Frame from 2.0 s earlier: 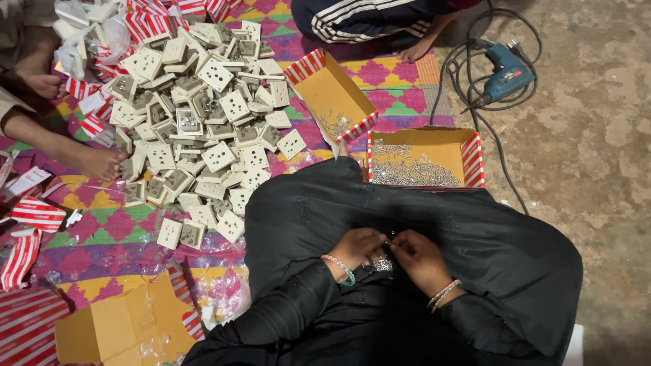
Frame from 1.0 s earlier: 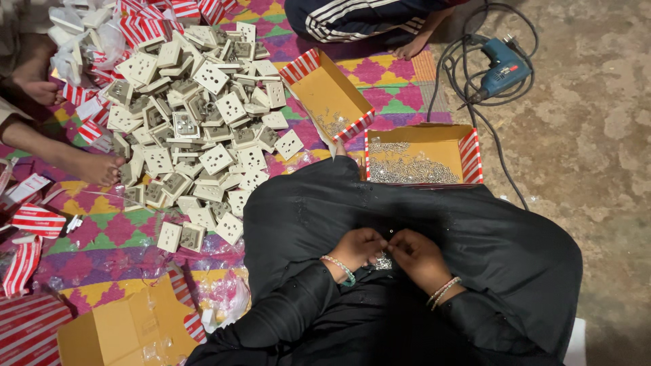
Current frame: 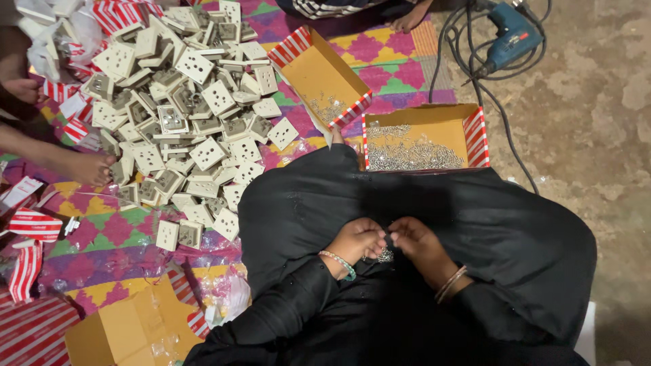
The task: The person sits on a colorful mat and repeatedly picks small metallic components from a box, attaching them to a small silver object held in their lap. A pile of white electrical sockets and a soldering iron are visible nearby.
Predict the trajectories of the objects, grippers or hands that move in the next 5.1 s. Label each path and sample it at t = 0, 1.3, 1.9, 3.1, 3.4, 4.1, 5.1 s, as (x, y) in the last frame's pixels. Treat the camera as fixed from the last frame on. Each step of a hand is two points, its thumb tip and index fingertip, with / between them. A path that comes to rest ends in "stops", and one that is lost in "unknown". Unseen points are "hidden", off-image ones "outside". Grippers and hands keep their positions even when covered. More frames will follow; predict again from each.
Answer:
handful of small silver metal components: hidden hidden hidden hidden (375, 195) (377, 180) (357, 260)
left hand: (378, 233)/(382, 235) (364, 220)/(371, 223) (311, 129)/(315, 128) (363, 210)/(360, 210) (378, 190)/(383, 187) (385, 167)/(385, 170) (367, 244)/(371, 246)
right hand: (395, 235)/(391, 229) (391, 244)/(378, 230) (363, 297)/(351, 273) (351, 324)/(339, 296) (352, 324)/(338, 297) (359, 320)/(341, 297) (379, 252)/(368, 242)

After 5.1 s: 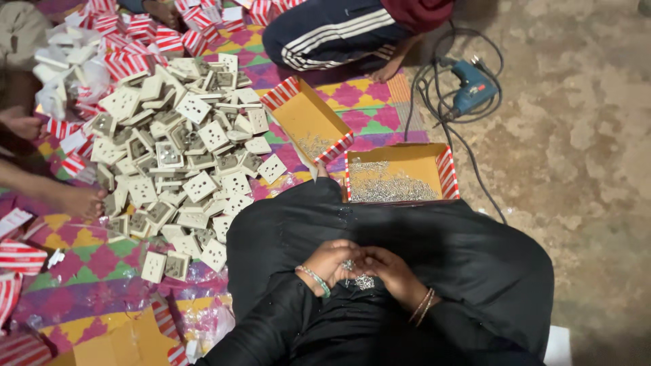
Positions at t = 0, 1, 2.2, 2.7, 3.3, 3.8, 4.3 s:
right hand: (369, 261)/(359, 253) (361, 267)/(363, 270) (365, 263)/(367, 258) (369, 263)/(366, 251) (368, 262)/(369, 257) stops

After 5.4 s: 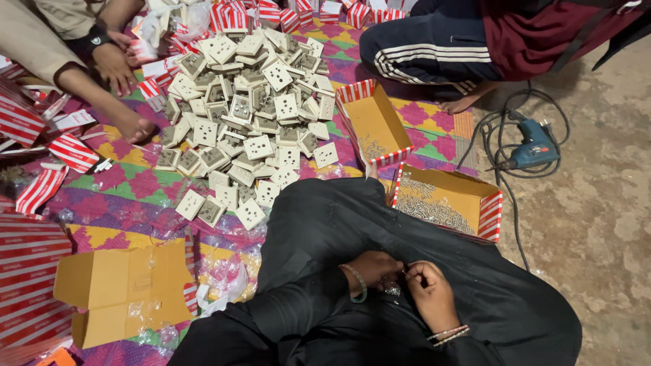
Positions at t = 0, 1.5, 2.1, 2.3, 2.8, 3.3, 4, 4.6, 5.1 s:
handful of small silver metal components: (389, 283) (386, 286) (384, 287) (383, 291) (379, 297) stops
left hand: (401, 265)/(399, 278) (399, 268)/(394, 282) (396, 262)/(401, 284) (398, 269)/(399, 289) (393, 278)/(392, 287) (392, 288)/(392, 292) stops
right hand: (411, 278)/(410, 276) (410, 284)/(410, 279) (402, 284)/(400, 281) (394, 289)/(399, 285) (401, 284)/(402, 286) (395, 292)/(398, 290) stops

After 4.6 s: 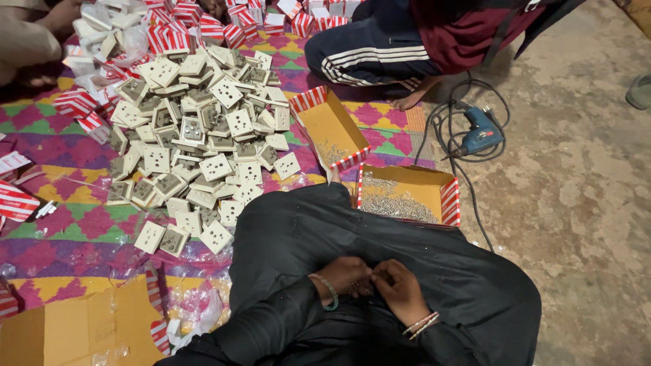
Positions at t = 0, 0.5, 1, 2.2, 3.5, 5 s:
handful of small silver metal components: (362, 286) (360, 284) (360, 284) (358, 284) (350, 278) (348, 291)
left hand: (369, 268)/(369, 276) (369, 267)/(370, 276) (368, 263)/(368, 276) (367, 270)/(366, 276) (358, 256)/(357, 273) (367, 280)/(362, 283)

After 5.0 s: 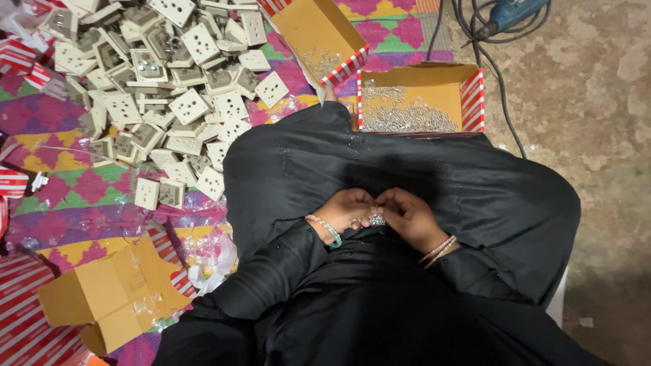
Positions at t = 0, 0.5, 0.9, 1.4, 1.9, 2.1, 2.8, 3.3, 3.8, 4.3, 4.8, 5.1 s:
left hand: (378, 208)/(373, 211) (372, 206)/(374, 211) (375, 204)/(376, 211) (375, 207)/(375, 211) (375, 205)/(375, 211) (371, 195)/(371, 210) (369, 198)/(371, 209) (371, 202)/(371, 212) (372, 205)/(370, 214) (365, 190)/(365, 203) stops
right hand: (379, 210)/(377, 205) (381, 215)/(381, 209) (382, 213)/(382, 207) (382, 213)/(382, 207) (381, 215)/(381, 208) (383, 215)/(382, 210) (384, 213)/(385, 210) (382, 213)/(385, 210) (380, 216)/(382, 212) (391, 206)/(388, 202) (374, 220)/(378, 219) (376, 219)/(379, 218)

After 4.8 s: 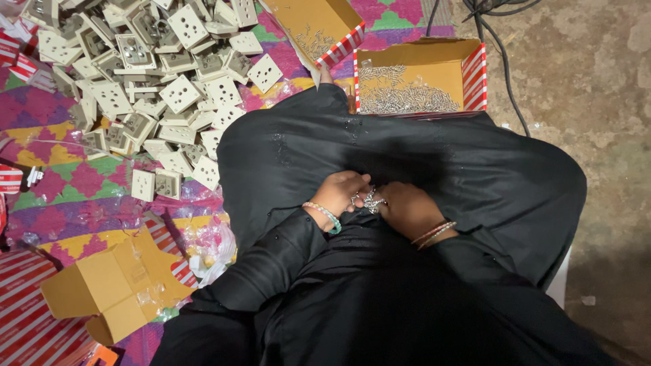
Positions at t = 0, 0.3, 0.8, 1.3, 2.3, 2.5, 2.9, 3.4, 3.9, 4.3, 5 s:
left hand: (368, 176)/(368, 190) (367, 176)/(368, 190) (368, 179)/(368, 191) (374, 192)/(373, 196) (368, 187)/(372, 194) stops
right hand: (376, 204)/(379, 203) (378, 203)/(381, 202) (380, 199)/(380, 196) (377, 201)/(379, 194) (382, 194)/(382, 189) (381, 196)/(379, 191) (379, 196)/(379, 193) (378, 197)/(378, 192) (378, 198)/(379, 193) (381, 195)/(382, 191) (381, 195)/(384, 190)

